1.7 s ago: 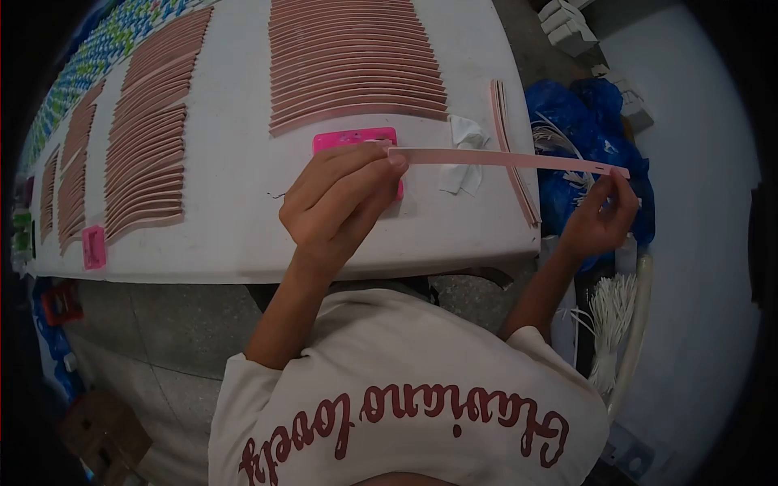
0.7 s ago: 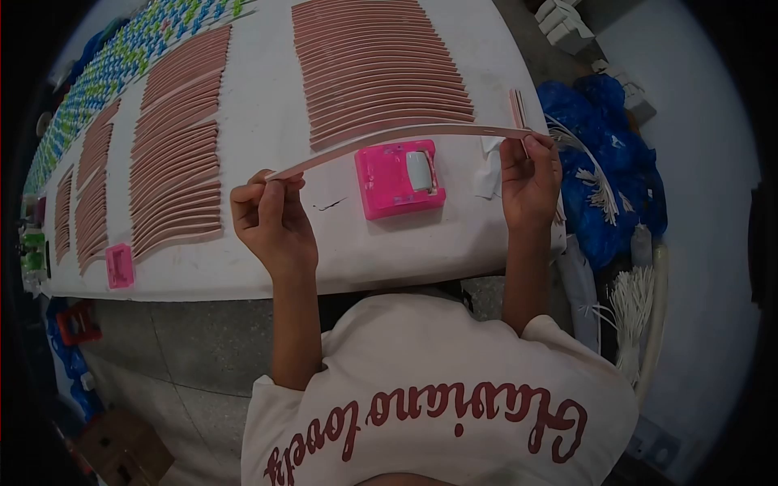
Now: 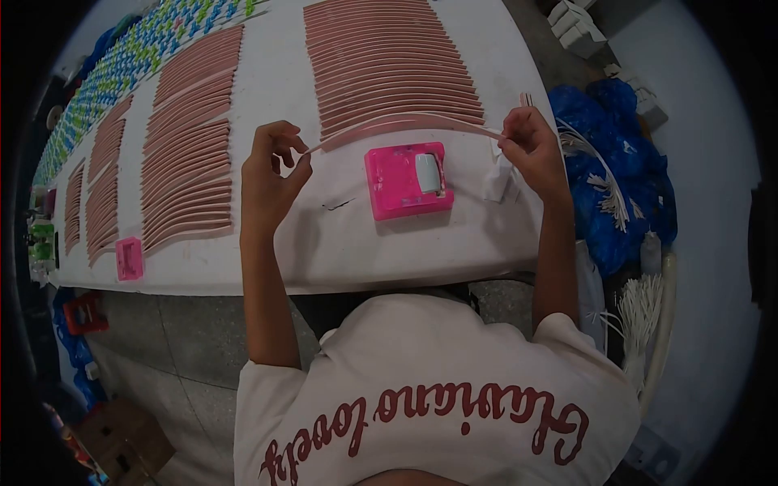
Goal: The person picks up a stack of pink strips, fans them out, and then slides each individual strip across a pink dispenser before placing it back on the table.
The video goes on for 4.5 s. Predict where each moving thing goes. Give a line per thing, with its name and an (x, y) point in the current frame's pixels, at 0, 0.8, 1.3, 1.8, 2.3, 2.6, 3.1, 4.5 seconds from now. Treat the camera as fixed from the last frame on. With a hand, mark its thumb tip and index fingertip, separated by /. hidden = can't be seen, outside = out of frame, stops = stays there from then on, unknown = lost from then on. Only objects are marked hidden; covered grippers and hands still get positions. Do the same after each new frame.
pink strip: (401, 118) (406, 133) stops
white cloth: (498, 174) (498, 174) (498, 174) (498, 174) (498, 174) (498, 174) (504, 187) (507, 39)
left hand: (305, 160)/(295, 132) (318, 162)/(311, 150) (321, 160)/(314, 150) (322, 159)/(314, 150) (321, 158)/(310, 147) (321, 158)/(310, 147) (312, 157)/(306, 152) (337, 169)/(325, 154)
right hand: (502, 142)/(505, 123) (490, 147)/(495, 139) (488, 143)/(493, 136) (488, 141)/(494, 134) (488, 140)/(491, 131) (488, 141)/(492, 130) (503, 164)/(506, 149) (544, 178)/(552, 174)

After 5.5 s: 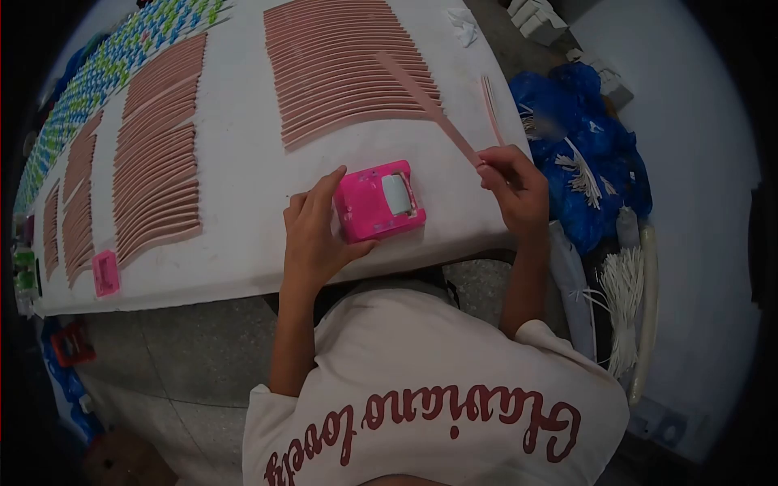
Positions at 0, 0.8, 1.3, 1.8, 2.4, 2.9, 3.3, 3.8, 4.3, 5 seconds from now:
pink strip: (445, 125) (298, 234) (291, 191) (284, 189) (282, 202) (314, 214) (363, 202) (439, 185) (545, 179) (453, 147)
left hand: (367, 248)/(341, 169) (217, 244)/(213, 233) (180, 211)/(173, 186) (177, 222)/(164, 197) (171, 224)/(161, 204) (237, 238)/(235, 231) (290, 228)/(288, 224) (360, 205)/(361, 196) (465, 196)/(480, 184) (341, 179)/(333, 165)
right hand: (482, 166)/(481, 154) (417, 223)/(403, 212) (408, 190)/(389, 183) (396, 195)/(376, 183) (390, 200)/(368, 193) (419, 198)/(393, 195) (467, 187)/(442, 184) (525, 179)/(506, 171) (613, 182)/(615, 171) (560, 154)/(579, 153)

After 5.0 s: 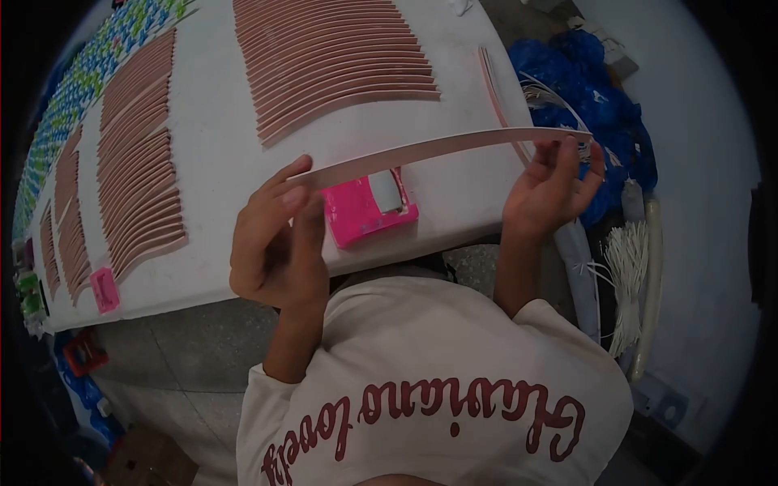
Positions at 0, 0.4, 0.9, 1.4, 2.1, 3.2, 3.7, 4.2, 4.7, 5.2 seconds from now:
pink strip: (444, 145) (354, 125) (336, 145) (346, 121) (351, 111) stops
pink strip: hidden hidden hidden hidden hidden hidden hidden (506, 121) (354, 114) (260, 205)
left hand: (311, 197)/(295, 188) (198, 203)/(183, 200) (197, 211)/(170, 204) (250, 176)/(231, 151) (259, 164)/(246, 144) (260, 159)/(243, 143) (260, 159)/(245, 142) (236, 156)/(229, 153) (263, 163)/(250, 141) (171, 225)/(157, 212)
right hand: (572, 146)/(592, 143) (522, 118)/(527, 108) (490, 112)/(493, 98) (454, 123)/(456, 108) (447, 110)/(451, 101) unknown

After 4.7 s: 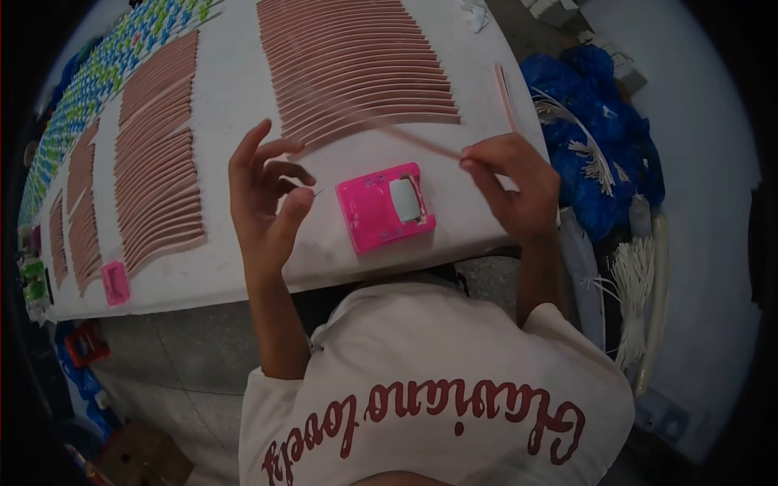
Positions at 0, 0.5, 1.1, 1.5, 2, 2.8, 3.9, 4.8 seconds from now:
pink strip: (383, 126) (292, 205) (288, 186) (293, 188) (327, 206) (526, 152) (414, 134) (385, 162)
left hand: (297, 167)/(285, 145) (199, 221)/(186, 207) (187, 223)/(184, 216) (206, 219)/(203, 213) (248, 228)/(245, 225) (442, 178)/(444, 171) (274, 194)/(267, 192) (258, 209)/(220, 201)
right hand: (475, 153)/(477, 143) (413, 192)/(398, 185) (398, 198)/(380, 192) (394, 203)/(372, 197) (440, 192)/(402, 192) (594, 158)/(581, 143) (552, 132)/(549, 122) (539, 133)/(543, 115)

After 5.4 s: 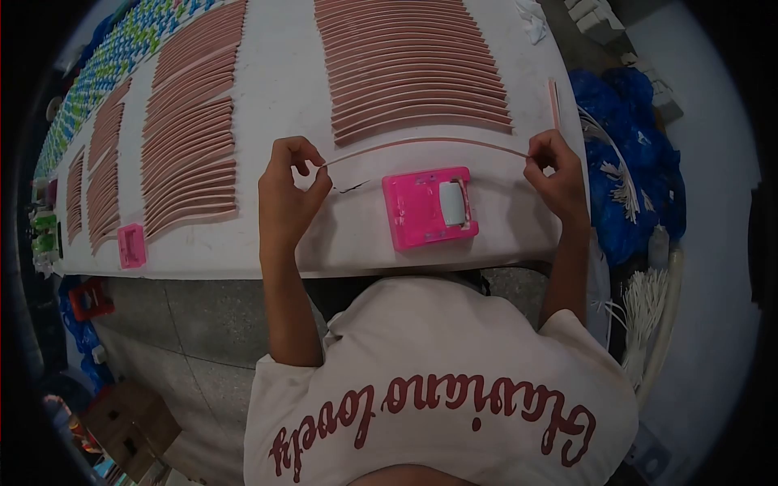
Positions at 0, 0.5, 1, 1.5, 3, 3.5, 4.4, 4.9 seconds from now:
pink strip: hidden hidden hidden hidden (567, 149) (570, 157) (329, 221) (332, 186)
left hand: (323, 172)/(309, 153) (332, 163)/(325, 153) (333, 161)/(326, 150) (333, 157)/(324, 145) (323, 147)/(317, 142) (310, 146)/(308, 144) (238, 226)/(223, 201) (223, 224)/(212, 204)
right hand: (527, 163)/(534, 153) (515, 150)/(522, 142) (515, 144)/(521, 138) (515, 142)/(521, 136) (564, 148)/(572, 145) (575, 159)/(578, 160) (450, 218)/(436, 208) (449, 201)/(429, 193)

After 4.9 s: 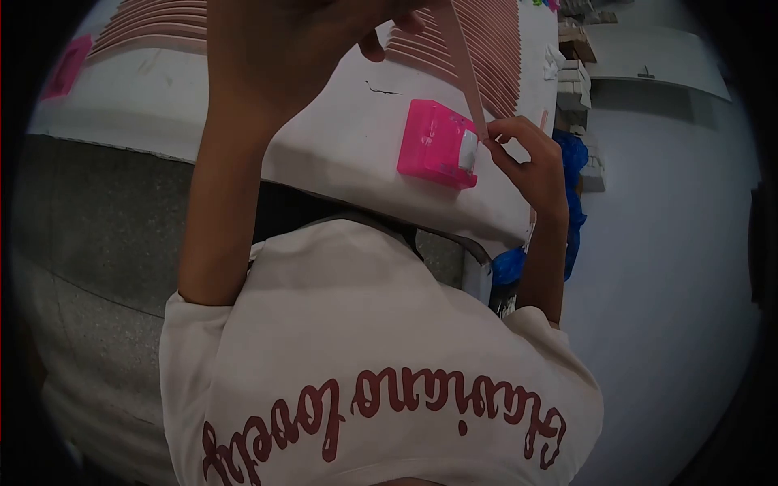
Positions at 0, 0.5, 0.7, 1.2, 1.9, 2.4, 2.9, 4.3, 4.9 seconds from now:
pink strip: (463, 63) (466, 66) (456, 69) (414, 105) (461, 135) (507, 162) (573, 194) (531, 94) (510, 109)
left hand: outside (374, 12)/outside (371, 19)/(380, 1) (326, 64)/(330, 53) (395, 106)/(396, 99) (461, 135)/(461, 126) (533, 163)/(548, 161) (428, 34)/(426, 26) (402, 64)/(414, 14)
right hand: (490, 143)/(486, 128) (484, 144)/(485, 131) (480, 144)/(482, 132) (482, 153)/(473, 138) (517, 179)/(513, 164) (547, 197)/(546, 184) (595, 221)/(600, 215) (578, 162)/(576, 158) (554, 162)/(563, 151)

